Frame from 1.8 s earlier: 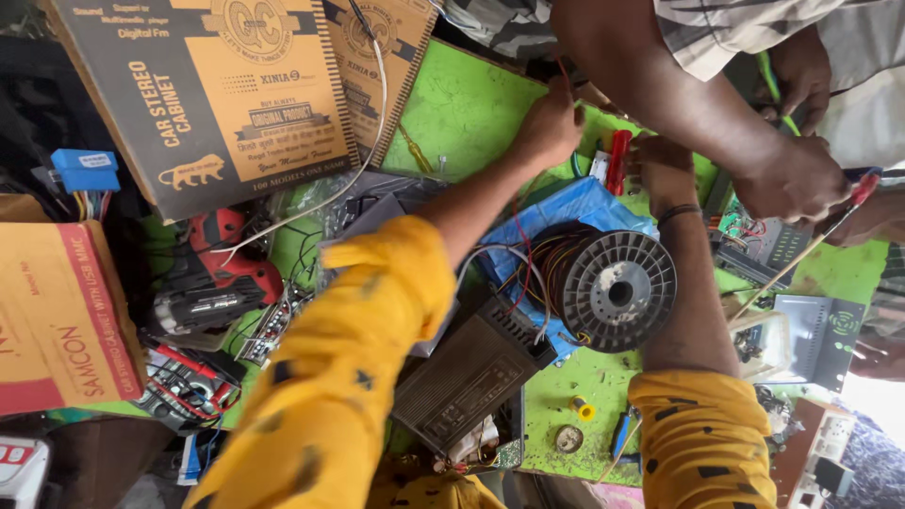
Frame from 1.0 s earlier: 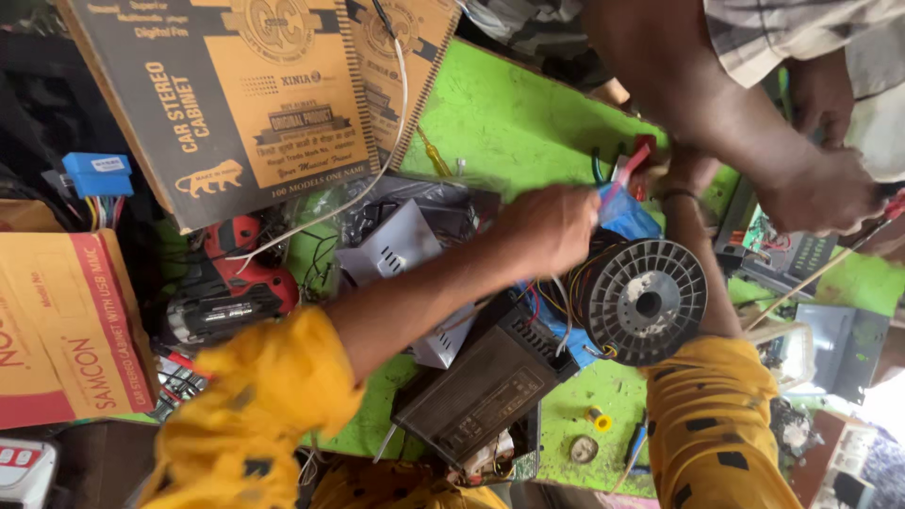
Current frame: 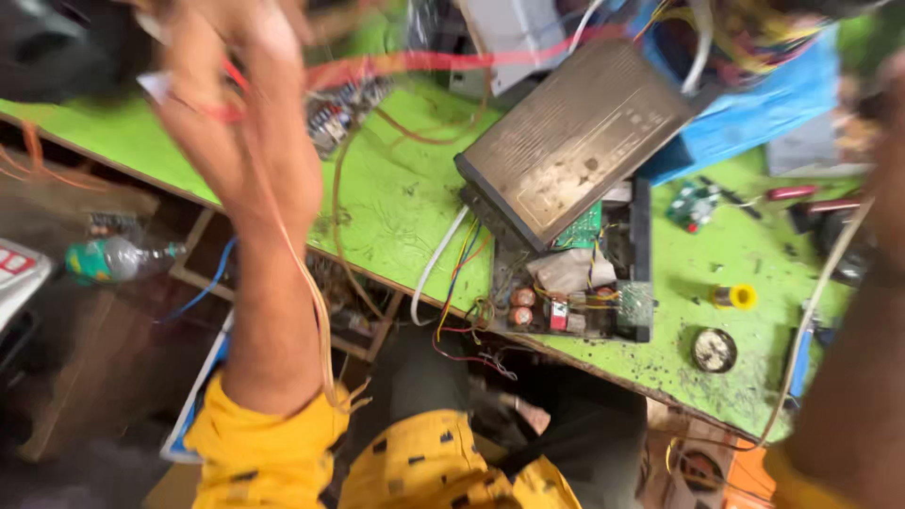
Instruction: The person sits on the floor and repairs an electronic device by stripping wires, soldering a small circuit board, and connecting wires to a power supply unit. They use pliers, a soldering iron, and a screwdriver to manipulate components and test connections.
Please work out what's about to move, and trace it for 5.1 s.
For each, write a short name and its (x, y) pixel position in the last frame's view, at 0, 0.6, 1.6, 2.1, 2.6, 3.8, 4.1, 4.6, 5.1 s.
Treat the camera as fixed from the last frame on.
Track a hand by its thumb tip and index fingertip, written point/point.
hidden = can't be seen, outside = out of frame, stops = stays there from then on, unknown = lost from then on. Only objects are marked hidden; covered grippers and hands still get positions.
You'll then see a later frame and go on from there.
grey metal power supply unit: (580, 139) (580, 138) (471, 417) outside (363, 264) (404, 219) stops
red power supply wire: (438, 61) (453, 112) outside outside (379, 459) (429, 380) (429, 380) (429, 380) (447, 408)
blue power supply wire: hidden hidden hidden hidden (335, 443) (398, 367) stops
white power cable: (438, 262) (411, 289) hidden hidden (374, 373) (367, 286) (332, 310) (332, 324) (417, 349)
brown twin speaker wire: (304, 276) (271, 198) hidden hidden hidden hidden hidden hidden hidden
left hand: (299, 36)/(304, 67) (364, 125)/(396, 86) (245, 464)/(248, 457) (272, 497)/(327, 391) (298, 298)/(334, 272) (407, 329)/(413, 332) (354, 333)/(369, 325) (373, 386)/(406, 373) (423, 482)/(414, 497)

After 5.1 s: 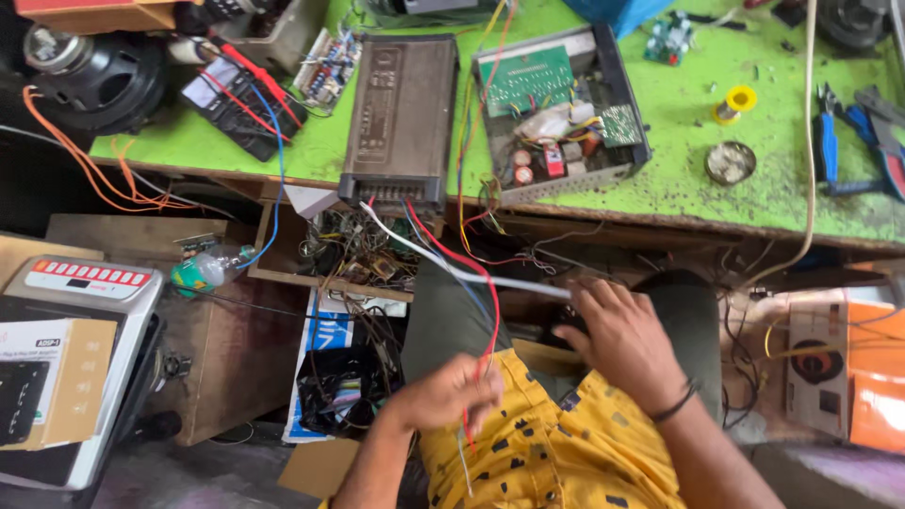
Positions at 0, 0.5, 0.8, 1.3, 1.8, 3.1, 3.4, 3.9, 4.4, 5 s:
open device case with green circuit board: (559, 113) (559, 113) (620, 133) stops
small square circuit board: (618, 126) (618, 126) (618, 126) (749, 118) (704, 167) stops
red power supply wire: (492, 297) (467, 283) (465, 274) (466, 271) (497, 257) (455, 271) (463, 266) (461, 273) (457, 271) (447, 268)
blue power supply wire: (467, 286) (444, 263) (453, 276) (468, 299) (491, 272) (462, 283) (476, 274) (478, 293) (476, 287) (467, 287)
white power cable: (460, 271) (426, 238) stops
left hand: (492, 375)/(489, 393) (463, 359)/(450, 369) (481, 350)/(469, 362) (474, 358)/(475, 349) (522, 341)/(516, 330) (513, 321)/(510, 308) (521, 294)/(518, 276) (527, 328)/(528, 312) (518, 342)/(521, 332) (514, 355)/(517, 337)
right hand: (574, 322)/(591, 274) (576, 200)/(617, 173) (619, 214)/(669, 195) (726, 163)/(738, 96) (598, 336)/(602, 301) (521, 341)/(520, 334) (584, 342)/(582, 330) (547, 331)/(541, 318) (537, 351)/(542, 330) (531, 353)/(528, 342)

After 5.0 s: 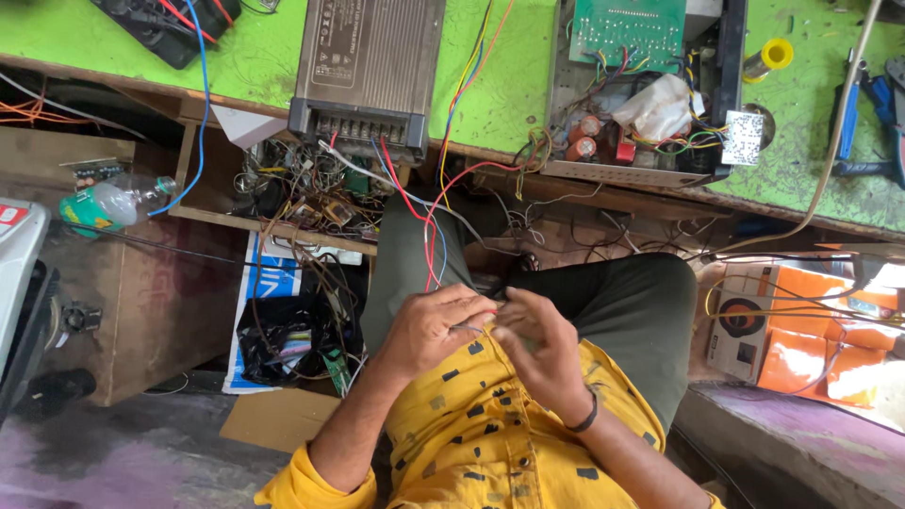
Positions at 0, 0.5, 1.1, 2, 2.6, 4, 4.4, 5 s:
red power supply wire: (423, 226) (411, 230) (423, 193) (425, 201) stops
blue power supply wire: (443, 247) (446, 236) (424, 233) (437, 228) (438, 228) (443, 221) (460, 232) (444, 228)
thin black wire: hidden hidden hidden hidden (516, 319) (598, 317) (561, 358) (489, 439)
thin red device lead: (452, 184) (448, 177) (483, 198) (479, 183) stops
left hand: (490, 323)/(494, 304) (464, 307)/(469, 278) (452, 307)/(451, 289) (450, 262)/(464, 293) (473, 265)/(489, 284) (450, 248)/(462, 273) (456, 265)/(448, 249) (495, 295)/(514, 282)
right hand: (507, 321)/(504, 308) (502, 288)/(500, 282) (519, 230)/(524, 225) (578, 165)/(622, 153) (515, 330)/(522, 313) (826, 335)/(814, 327) (899, 400)/(898, 395) (490, 365)/(492, 356)

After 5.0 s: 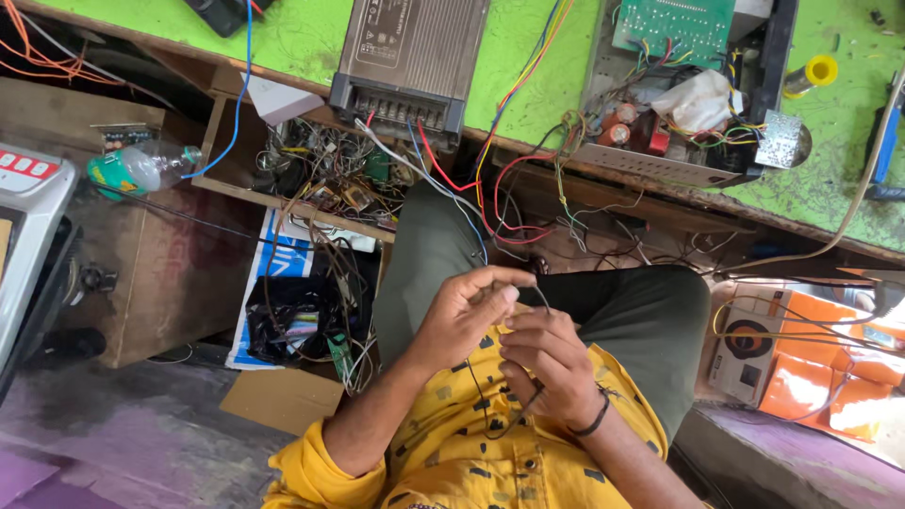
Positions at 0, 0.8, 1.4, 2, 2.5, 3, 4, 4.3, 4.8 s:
blue power supply wire: (467, 219) (458, 228) (413, 230) (429, 251) (432, 260) (477, 285) (459, 226) stops
thin black wire: (495, 431) (506, 460) (496, 456) (500, 445) (505, 438) (477, 396) (486, 385) stops
brown twin speaker wire: hidden hidden hidden hidden hidden (319, 337) (485, 281) (550, 259) (534, 217)
green and yellow device leads: (563, 195) (563, 195) (563, 195) (563, 195) (563, 195) (563, 195) (563, 195) (563, 195) (531, 176)
left hand: (512, 290)/(532, 279) (516, 319)/(511, 316) (549, 334)/(553, 322) (577, 318)/(566, 319) (580, 324)/(564, 320) (373, 259)/(371, 253) (357, 381)/(372, 375) (552, 250)/(551, 230) (548, 227)/(548, 216)
right hand: (501, 359)/(505, 350) (540, 384)/(520, 339) (566, 344)/(546, 327) (579, 317)/(578, 313) (604, 316)/(612, 312) (617, 302)/(619, 304) (634, 254)/(648, 250) (618, 255)/(632, 251) (634, 223)/(622, 225)

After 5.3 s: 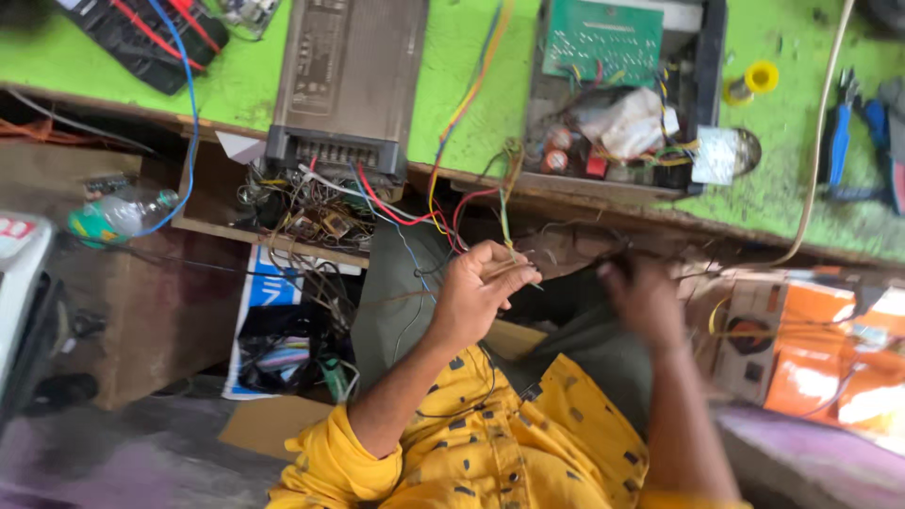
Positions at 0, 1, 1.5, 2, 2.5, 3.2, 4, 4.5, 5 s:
brown twin speaker wire: (502, 267) (527, 270) (513, 291) (513, 295) (502, 301) (503, 295) (503, 296) (483, 261) (495, 265)
left hand: (527, 270)/(521, 266) (529, 286)/(522, 266) (517, 294)/(518, 285) (521, 300)/(515, 290) (519, 296)/(507, 288) (517, 299)/(521, 302) (515, 291)/(512, 286) (487, 257)/(496, 251) (500, 269)/(509, 266)
right hand: (602, 261)/(618, 239) (559, 283)/(557, 282) (545, 293)/(541, 289) (537, 296)/(533, 290) (537, 295)/(533, 297) (531, 306)/(538, 296) (530, 295)/(527, 300) (503, 261)/(498, 256) (520, 259)/(519, 261)

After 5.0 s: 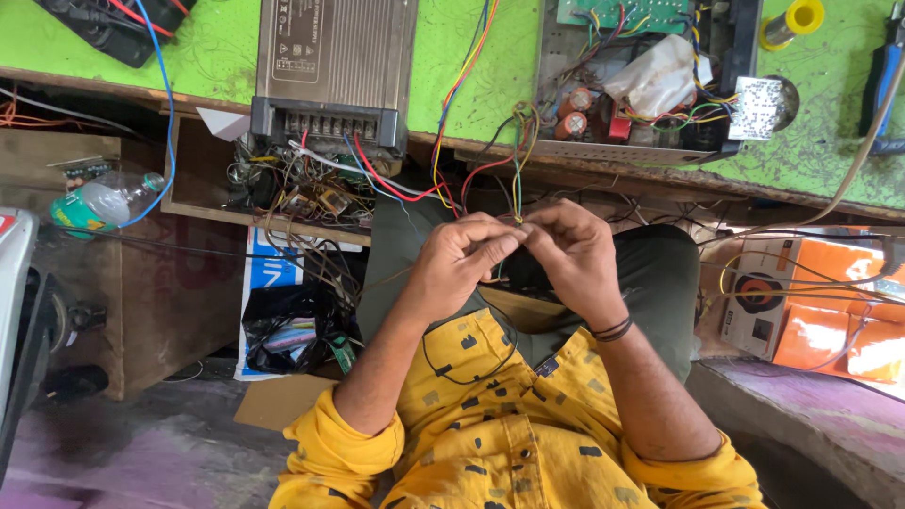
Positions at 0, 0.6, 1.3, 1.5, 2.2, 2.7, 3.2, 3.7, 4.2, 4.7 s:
brown twin speaker wire: (502, 236) (502, 241) (497, 230) (499, 231) (505, 223) (495, 222) (450, 237) stops
left hand: (511, 242)/(519, 239) (515, 244)/(501, 246) (510, 234)/(513, 217) (509, 234)/(512, 228) (515, 230)/(514, 227) (494, 233)/(489, 206) (344, 277)/(344, 267) (395, 296)/(346, 276) (395, 297)/(351, 274) (395, 294)/(356, 272)

